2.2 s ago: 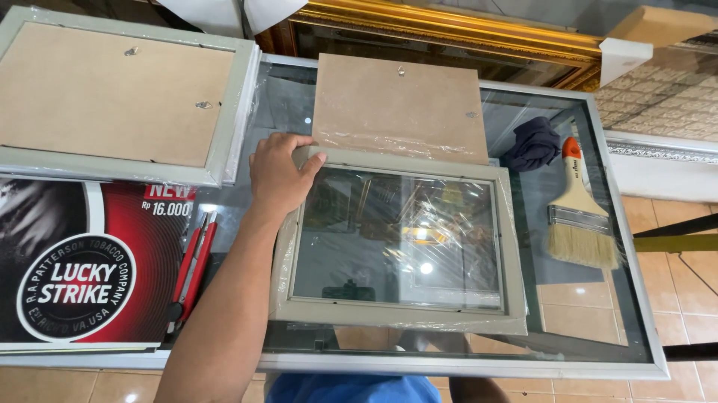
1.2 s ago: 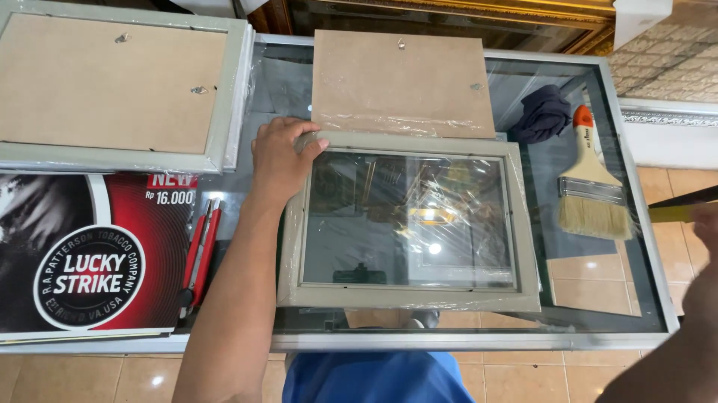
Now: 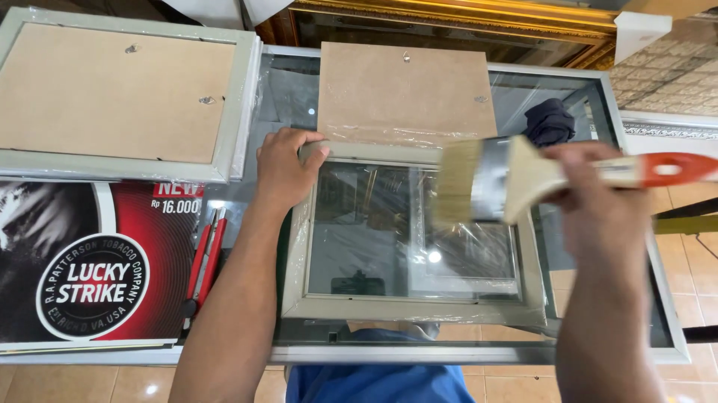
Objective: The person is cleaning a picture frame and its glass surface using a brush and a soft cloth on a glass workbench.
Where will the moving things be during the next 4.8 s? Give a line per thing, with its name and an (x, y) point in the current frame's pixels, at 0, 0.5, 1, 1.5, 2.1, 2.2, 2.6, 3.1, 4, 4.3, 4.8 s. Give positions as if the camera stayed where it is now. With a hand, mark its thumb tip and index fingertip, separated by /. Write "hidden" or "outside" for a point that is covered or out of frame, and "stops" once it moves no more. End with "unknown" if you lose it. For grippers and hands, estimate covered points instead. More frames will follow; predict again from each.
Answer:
wide paintbrush with orange-tipped handle: (541, 177) (539, 183) (377, 242) (617, 176) (604, 209) (634, 162) (516, 200) (475, 269) (439, 132) (447, 317) (364, 215)
left hand: (324, 154)/(322, 142) (319, 152)/(322, 141) (317, 153)/(320, 141) (317, 153)/(318, 142) (318, 153)/(319, 141) (316, 153)/(317, 142) (315, 155)/(316, 142) (318, 153)/(318, 141) (318, 155)/(319, 143) (317, 154)/(317, 140) (312, 155)/(328, 125)
right hand: (571, 160)/(563, 151) (550, 177)/(548, 167) (418, 242)/(408, 222) (656, 190)/(651, 176) (616, 208)/(608, 207) (653, 196)/(646, 178) (538, 203)/(521, 199) (482, 259)/(476, 261) (450, 178)/(450, 153) (497, 338)/(475, 326) (372, 267)/(365, 239)

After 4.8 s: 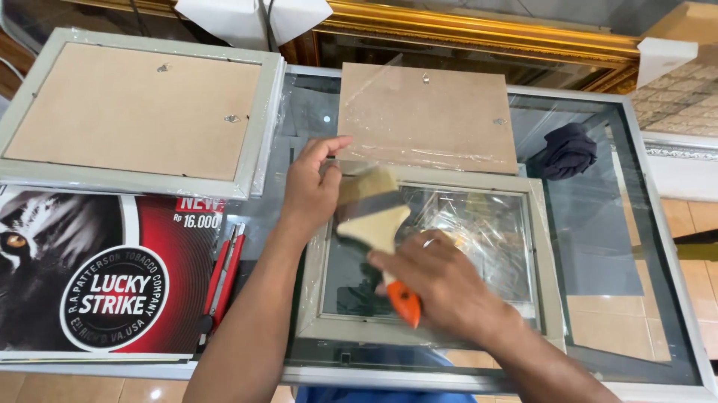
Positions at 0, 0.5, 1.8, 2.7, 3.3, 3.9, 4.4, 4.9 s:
wide paintbrush with orange-tipped handle: (379, 232) (416, 226) (524, 211) (582, 216) (413, 242) (417, 245) (526, 230) (394, 254)
left hand: (328, 170)/(345, 141) (324, 159)/(332, 146) (337, 164)/(336, 151) (333, 171)/(330, 146) stops
right hand: (386, 285)/(380, 257) (463, 287)/(443, 256) (565, 220)/(554, 201) (626, 218)/(616, 210) (454, 239)/(450, 229) (485, 245)/(476, 226) (579, 222)/(562, 213) (434, 272)/(424, 239)

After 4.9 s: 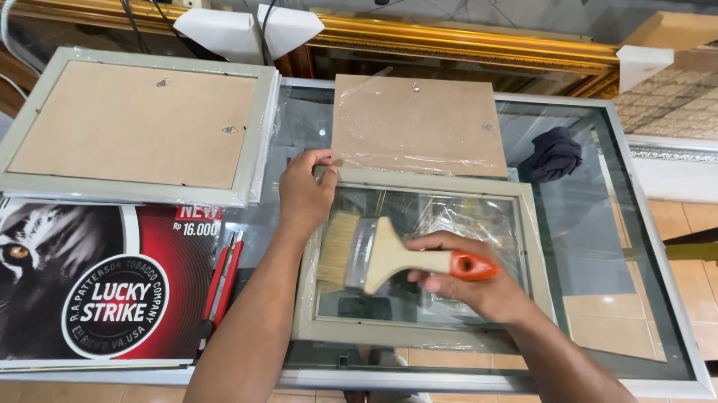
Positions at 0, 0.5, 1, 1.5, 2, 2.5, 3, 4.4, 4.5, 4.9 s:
wide paintbrush with orange-tipped handle: (393, 257) (566, 221) (523, 250) (392, 265) (482, 221) (567, 221) (446, 213) (570, 209) (546, 202) (549, 243)
left hand: (329, 174)/(329, 155) (329, 174)/(329, 155) (330, 174)/(329, 156) (330, 173)/(329, 155) (332, 173)/(329, 156) (337, 174)/(331, 156) (333, 174)/(330, 159) (348, 191)/(335, 153) stops
right hand: (432, 274)/(421, 242) (601, 225)/(581, 214) (561, 254)/(537, 240) (446, 270)/(429, 252) (529, 219)/(518, 209) (635, 215)/(618, 204) (509, 221)/(500, 207) (598, 207)/(597, 192) (556, 209)/(557, 192) (569, 231)/(575, 233)

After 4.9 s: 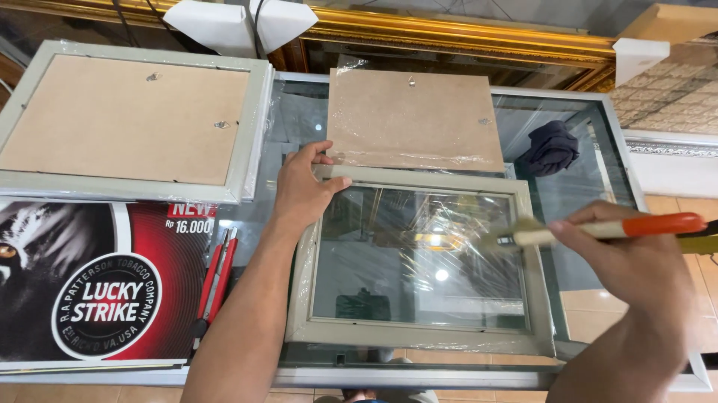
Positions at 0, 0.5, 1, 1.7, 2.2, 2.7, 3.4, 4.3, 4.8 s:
wide paintbrush with orange-tipped handle: (546, 235) (512, 267) (472, 208) (437, 253) (435, 221) (435, 274) (399, 283) (351, 164) (525, 202)
left hand: (345, 186)/(330, 146) (343, 185)/(327, 145) (341, 175)/(328, 149) (335, 174)/(329, 155) (329, 171)/(325, 153) (325, 169)/(321, 149) (316, 164)/(316, 146) (293, 148)/(312, 143) (303, 149)/(313, 146)
right hand: (566, 224)/(572, 225) (528, 258)/(528, 259) (469, 219)/(481, 199) (431, 274)/(434, 246) (426, 248)/(430, 218) (423, 309)/(425, 293) (398, 299)/(383, 274) (354, 183)/(356, 166) (519, 210)/(509, 192)

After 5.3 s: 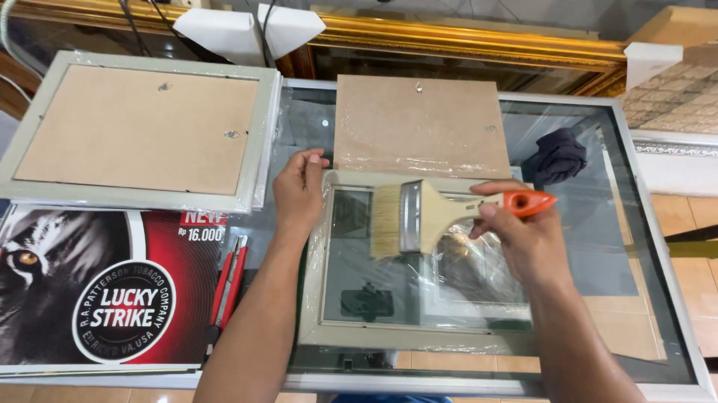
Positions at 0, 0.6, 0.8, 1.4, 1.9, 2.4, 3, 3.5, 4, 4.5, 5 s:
wide paintbrush with orange-tipped handle: (444, 213) (576, 207) (542, 197) (567, 208) (428, 270) (470, 234) (607, 232) (465, 242) (411, 236) (617, 183) (440, 316)
left hand: (313, 160)/(320, 154) (322, 168)/(321, 155) (323, 168)/(322, 156) (323, 168)/(323, 157) (320, 169)/(320, 156) (321, 168)/(321, 155) (321, 168)/(321, 156) (321, 168)/(320, 157) (322, 167)/(322, 155) (334, 172)/(321, 146) (445, 331)/(434, 311)
right hand: (486, 208)/(480, 186) (611, 200)/(602, 193) (574, 208)/(580, 200) (600, 209)/(596, 197) (476, 277)/(464, 260) (535, 249)/(529, 229) (665, 227)/(654, 222) (510, 236)/(499, 232) (471, 242)/(465, 219) (675, 209)/(667, 200) (488, 290)/(473, 254)

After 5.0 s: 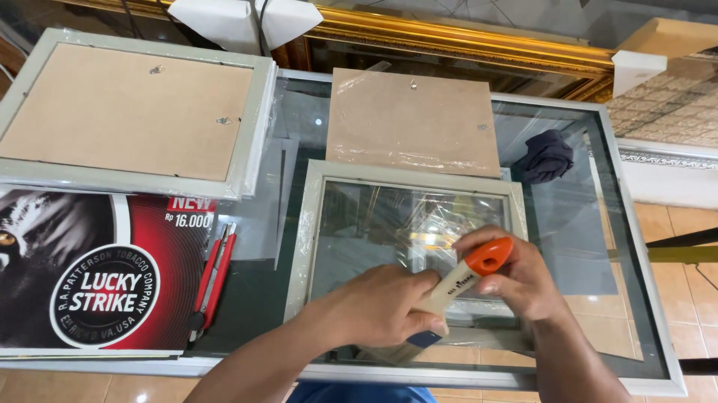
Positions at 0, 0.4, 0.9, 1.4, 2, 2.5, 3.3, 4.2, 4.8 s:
wide paintbrush with orange-tipped handle: (432, 306) (337, 170) (369, 234) (408, 268) (445, 246) (468, 239) (498, 139) (347, 188) (387, 205)
left hand: (436, 320)/(426, 301) (348, 187)/(334, 172) (373, 232)/(371, 216) (419, 260)/(412, 238) (454, 245)/(443, 229) (483, 236)/(472, 217) (506, 145)/(493, 128) (355, 198)/(364, 197) (388, 215)/(407, 217)
right hand: (480, 281)/(466, 245) (491, 192)/(496, 171) (483, 183)/(485, 170) (486, 181)/(487, 168) (512, 171)/(494, 166) (534, 164)/(504, 164) (572, 159)/(536, 135) (529, 167)/(519, 145) (527, 169)/(519, 151)

